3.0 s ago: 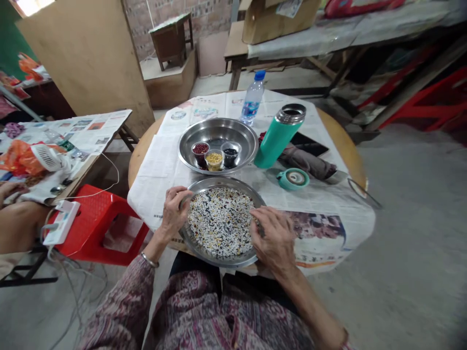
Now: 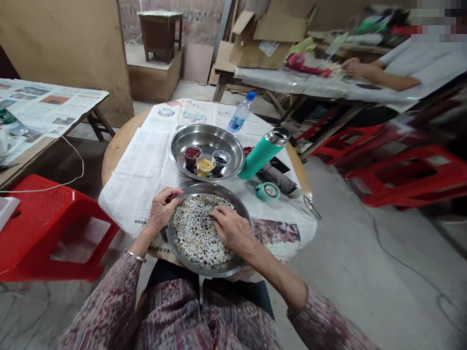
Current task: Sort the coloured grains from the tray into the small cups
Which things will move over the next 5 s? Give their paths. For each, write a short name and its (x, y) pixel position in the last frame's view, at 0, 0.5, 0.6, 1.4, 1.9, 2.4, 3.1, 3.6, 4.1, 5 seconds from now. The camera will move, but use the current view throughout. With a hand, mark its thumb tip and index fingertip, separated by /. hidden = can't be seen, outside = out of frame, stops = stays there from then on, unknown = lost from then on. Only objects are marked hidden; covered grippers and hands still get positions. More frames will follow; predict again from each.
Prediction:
yellow grain: hidden hidden (211, 214) (204, 161) (201, 162) hidden hidden hidden hidden hidden
right hand: (212, 224)/(206, 222) (209, 223)/(204, 225) (213, 219)/(209, 221) (207, 164)/(202, 165) (204, 162)/(203, 165) (233, 226)/(226, 225) (217, 208)/(210, 206) (209, 254)/(205, 259) (200, 212)/(197, 203) (218, 221)/(213, 219)

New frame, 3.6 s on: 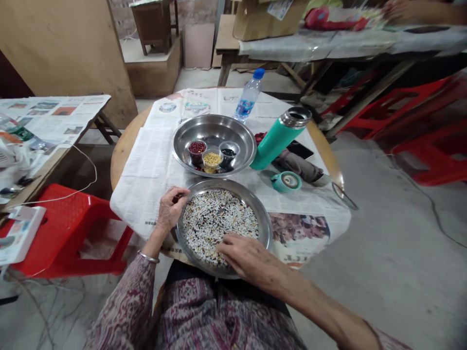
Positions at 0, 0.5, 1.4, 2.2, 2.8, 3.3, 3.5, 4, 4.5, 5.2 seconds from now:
right hand: (222, 254)/(218, 259) (210, 210)/(206, 201) (230, 218)/(225, 216) (215, 232)/(208, 234) (197, 244)/(191, 241) (223, 213)/(219, 216) (226, 245)/(219, 248) (230, 213)/(224, 211) (198, 241)/(195, 243) (218, 237)/(211, 241)

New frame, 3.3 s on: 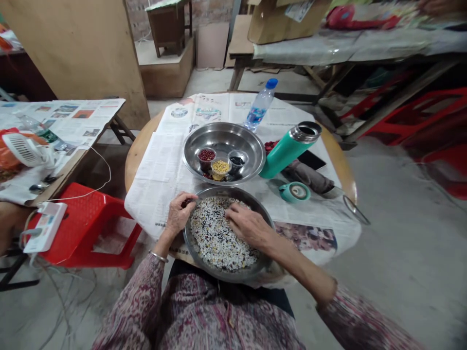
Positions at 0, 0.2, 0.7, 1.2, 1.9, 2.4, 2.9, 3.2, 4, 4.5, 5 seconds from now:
black grain: hidden hidden hidden hidden (218, 235) (238, 157) (231, 161) (230, 161) hidden hidden hidden
right hand: (229, 220)/(225, 221) (231, 250)/(225, 252) (237, 220)/(231, 218) (205, 244)/(201, 246) (224, 242)/(217, 245) (241, 158)/(237, 159) (234, 162)/(232, 164) (234, 163)/(231, 163) (212, 257)/(211, 261) (204, 233)/(203, 227) (233, 216)/(233, 207)

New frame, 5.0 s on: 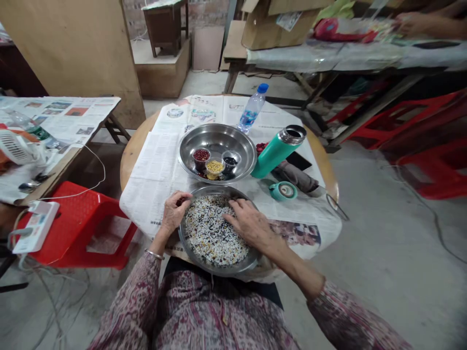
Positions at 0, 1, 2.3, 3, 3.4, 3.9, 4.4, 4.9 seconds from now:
left hand: (188, 202)/(192, 199) (189, 202)/(193, 199) (234, 223)/(240, 210) (216, 219)/(221, 221) (232, 252)/(242, 255) (209, 222)/(212, 219) (236, 220)/(240, 215) (233, 222)/(238, 225)
right hand: (227, 213)/(227, 206) (212, 219)/(208, 215) (255, 237)/(246, 226) (255, 234)/(256, 226) (255, 233)/(254, 224) (257, 232)/(254, 223) (258, 231)/(255, 223) (261, 230)/(254, 223)

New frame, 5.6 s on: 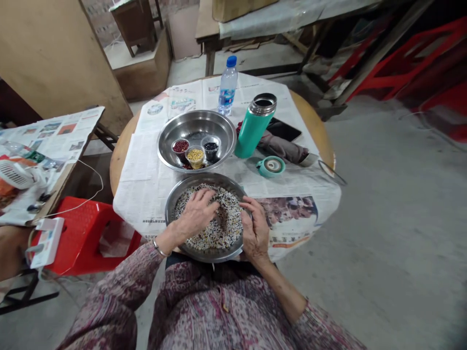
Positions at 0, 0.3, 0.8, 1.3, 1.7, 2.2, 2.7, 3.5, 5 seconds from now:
left hand: (216, 214)/(219, 207) (204, 222)/(204, 212) (222, 209)/(229, 207) (213, 245)/(218, 245) (209, 208)/(210, 194) (228, 244)/(237, 246) (196, 218)/(196, 207) (222, 216)/(220, 193) (194, 226)/(196, 230)

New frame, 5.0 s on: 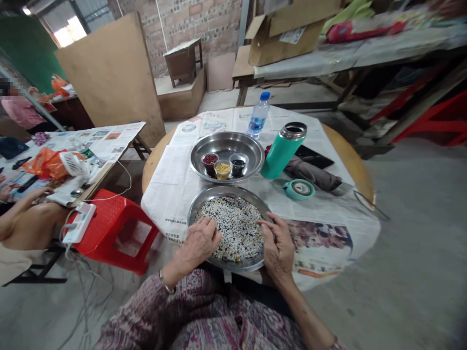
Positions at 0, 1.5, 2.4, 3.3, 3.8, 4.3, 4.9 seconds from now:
red grain: hidden (253, 224) (209, 159) (208, 157) hidden hidden hidden
left hand: (215, 229)/(216, 233) (208, 216)/(212, 218) (198, 202)/(202, 195) stops
right hand: (264, 225)/(256, 223) (254, 226)/(253, 224) (210, 159)/(208, 158) (209, 156)/(207, 160) (218, 250)/(222, 258) (210, 222)/(209, 217) (225, 227)/(220, 225)

